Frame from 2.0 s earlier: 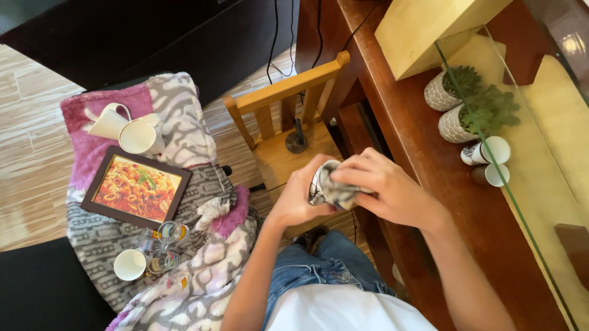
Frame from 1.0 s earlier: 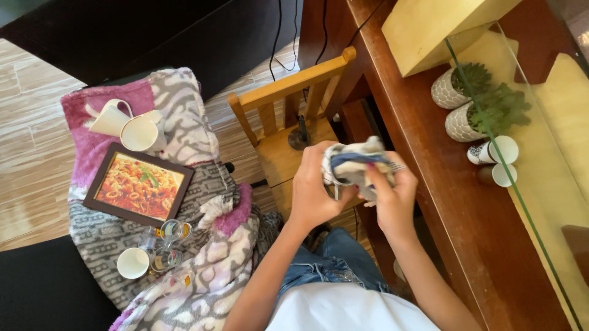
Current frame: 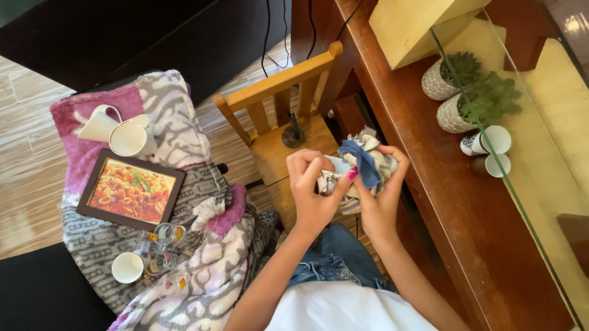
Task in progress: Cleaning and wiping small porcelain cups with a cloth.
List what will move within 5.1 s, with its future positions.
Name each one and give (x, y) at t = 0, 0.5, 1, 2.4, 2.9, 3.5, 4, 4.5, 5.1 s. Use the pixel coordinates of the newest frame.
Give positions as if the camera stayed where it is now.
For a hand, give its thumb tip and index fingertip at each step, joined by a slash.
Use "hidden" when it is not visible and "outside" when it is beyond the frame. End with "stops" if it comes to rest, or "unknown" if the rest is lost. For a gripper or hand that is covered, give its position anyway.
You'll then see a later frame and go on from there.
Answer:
grey and blue striped cloth: (368, 164) (368, 159) (359, 159) (398, 160) (424, 175) (522, 240) (485, 258) (534, 245) (522, 248)
white cup with dark lattice pattern: (335, 177) (348, 197) (333, 166) (366, 181) (431, 204) (541, 241) (574, 279) (540, 220) (537, 218)
left hand: (350, 173)/(330, 174) (364, 196)/(354, 193) (341, 172)/(345, 179) (373, 195)/(353, 183) (414, 230)/(406, 182) (498, 253)/(481, 214) (511, 289)/(506, 227) (493, 237)/(475, 202) (480, 239)/(469, 197)
right hand: (353, 174)/(381, 148) (349, 171)/(381, 141) (349, 171)/(366, 161) (383, 165)/(397, 147) (422, 179)/(426, 171) (519, 235)/(532, 230) (501, 247)/(493, 238) (520, 242)/(540, 240) (513, 239)/(549, 221)

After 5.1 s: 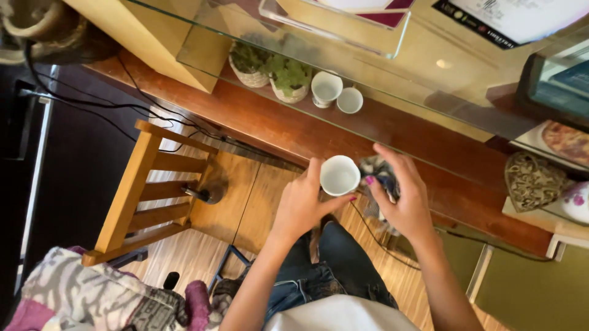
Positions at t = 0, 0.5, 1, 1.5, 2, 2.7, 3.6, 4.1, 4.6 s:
grey and blue striped cloth: (380, 184) (372, 168) (376, 137) (383, 133) (386, 124) (385, 125) (244, 231) outside outside
white cup with dark lattice pattern: (340, 177) (355, 145) (387, 124) (388, 112) (391, 95) (392, 91) (323, 125) stops
left hand: (353, 197)/(323, 166) (357, 153)/(344, 117) (374, 123)/(371, 107) (380, 108)/(377, 87) (388, 105)/(386, 77) (385, 108)/(386, 78) (227, 225)/(225, 223) outside outside
right hand: (371, 179)/(379, 146) (359, 163)/(362, 144) (370, 139)/(385, 118) (374, 134)/(393, 101) (381, 124)/(400, 83) (377, 120)/(393, 79) (231, 238)/(218, 225) outside outside

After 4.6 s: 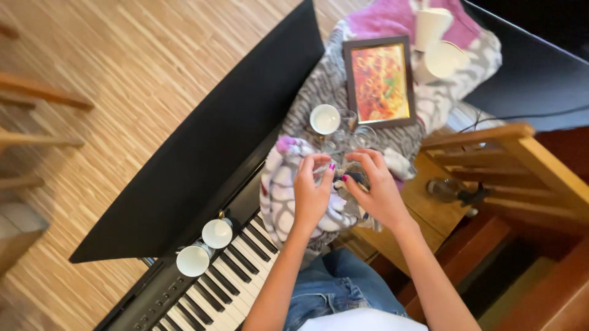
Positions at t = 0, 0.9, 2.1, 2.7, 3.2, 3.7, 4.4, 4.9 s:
grey and blue striped cloth: (351, 182) (335, 141) (486, 233) outside outside outside (554, 308) (581, 313)
white cup with brown motif and gold handle: (325, 120) (324, 128) (402, 200) (454, 282) (495, 329) (517, 307) (511, 281) (504, 264)
left hand: (330, 169)/(327, 159) (318, 131)/(301, 105) (416, 216)/(430, 183) (489, 323)/(507, 291) outside outside (546, 307)/(580, 299) (546, 295)/(572, 275)
right hand: (346, 181)/(348, 157) (326, 143)/(326, 119) (483, 223)/(507, 213) outside/(535, 309) outside outside (544, 305)/(565, 299) (569, 321)/outside

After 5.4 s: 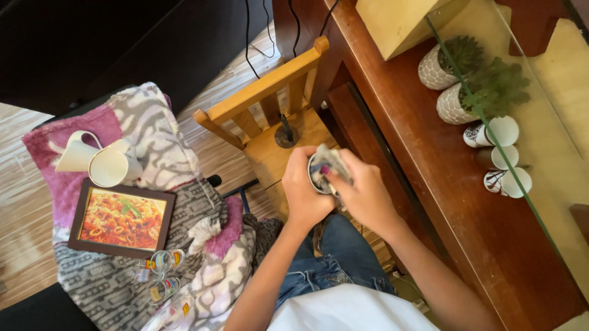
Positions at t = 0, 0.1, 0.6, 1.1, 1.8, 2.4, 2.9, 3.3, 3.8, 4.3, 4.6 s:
grey and blue striped cloth: (331, 169) (334, 167) (370, 173) (367, 169) (376, 166) (358, 186) (384, 167) (361, 176) (376, 169) (369, 172) (386, 165)
white cup with brown motif and gold handle: (320, 174) (322, 170) (327, 168) (332, 165) (349, 174) (335, 167) (355, 175) (338, 161) (357, 177) (345, 172) (356, 175)
left hand: (336, 172)/(320, 153) (336, 173)/(320, 149) (344, 181)/(321, 185) (331, 176)/(327, 166) (341, 191)/(345, 179) (332, 175)/(339, 177) (347, 192)/(352, 184) (338, 178)/(343, 168) (353, 189)/(352, 184) (346, 179)/(341, 182) (347, 177)/(347, 174)
right hand: (327, 173)/(330, 167) (332, 167)/(328, 159) (365, 185)/(375, 155) (356, 179)/(369, 153) (366, 170)/(372, 147) (360, 195)/(363, 161) (373, 168)/(380, 141) (353, 189)/(373, 160) (369, 168)/(366, 153) (363, 183)/(378, 155) (366, 174)/(388, 149)

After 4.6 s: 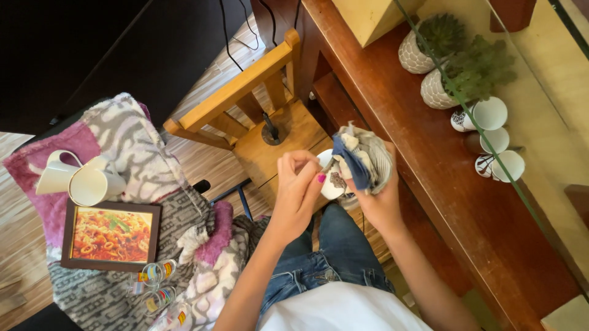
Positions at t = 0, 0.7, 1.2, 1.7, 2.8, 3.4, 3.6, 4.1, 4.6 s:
grey and blue striped cloth: (363, 160) (410, 184) (518, 277) (515, 290) (517, 206) (524, 202) (524, 201) (510, 195) (421, 191)
white cup with brown motif and gold handle: (330, 175) (350, 183) (394, 204) (430, 226) (460, 183) (481, 181) (487, 183) (493, 175) (493, 175)
left hand: (322, 177)/(321, 175) (376, 195)/(378, 164) (465, 264)/(465, 211) (515, 281)/(528, 234) (496, 197)/(521, 159) (509, 190)/(540, 165) (512, 189)/(547, 165) (492, 191)/(504, 177) (406, 183)/(412, 171)
right hand: (343, 172)/(363, 143) (398, 197)/(409, 176) (499, 282)/(549, 261) (496, 284)/(521, 269) (502, 207)/(531, 185) (502, 202)/(553, 177) (503, 200)/(558, 177) (494, 200)/(533, 176) (418, 196)/(429, 172)

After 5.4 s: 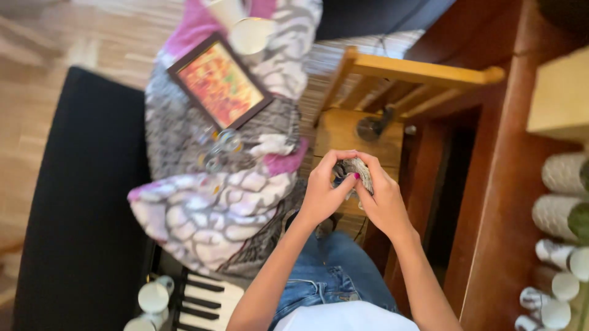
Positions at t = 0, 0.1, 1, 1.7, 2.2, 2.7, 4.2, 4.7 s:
grey and blue striped cloth: (353, 175) (336, 177) (208, 273) (169, 323) (169, 321) (176, 310) (465, 210) (432, 209)
pale patterned porcelain cup: (144, 325) (144, 325) (144, 325) (144, 325) (155, 315) (157, 312) (425, 197) (423, 196)
left hand: (353, 176)/(352, 155) (336, 177)/(333, 156) (202, 267)/(194, 258) (155, 328)/(131, 330) (157, 323)/(139, 314) (158, 320)/(143, 305) (426, 221)/(445, 177) (418, 212)/(437, 180)
right hand: (357, 179)/(359, 154) (341, 180)/(340, 155) (205, 276)/(193, 258) (166, 324)/(145, 312) (168, 326)/(156, 312) (179, 308)/(151, 299) (455, 219)/(499, 194) (430, 219)/(433, 191)

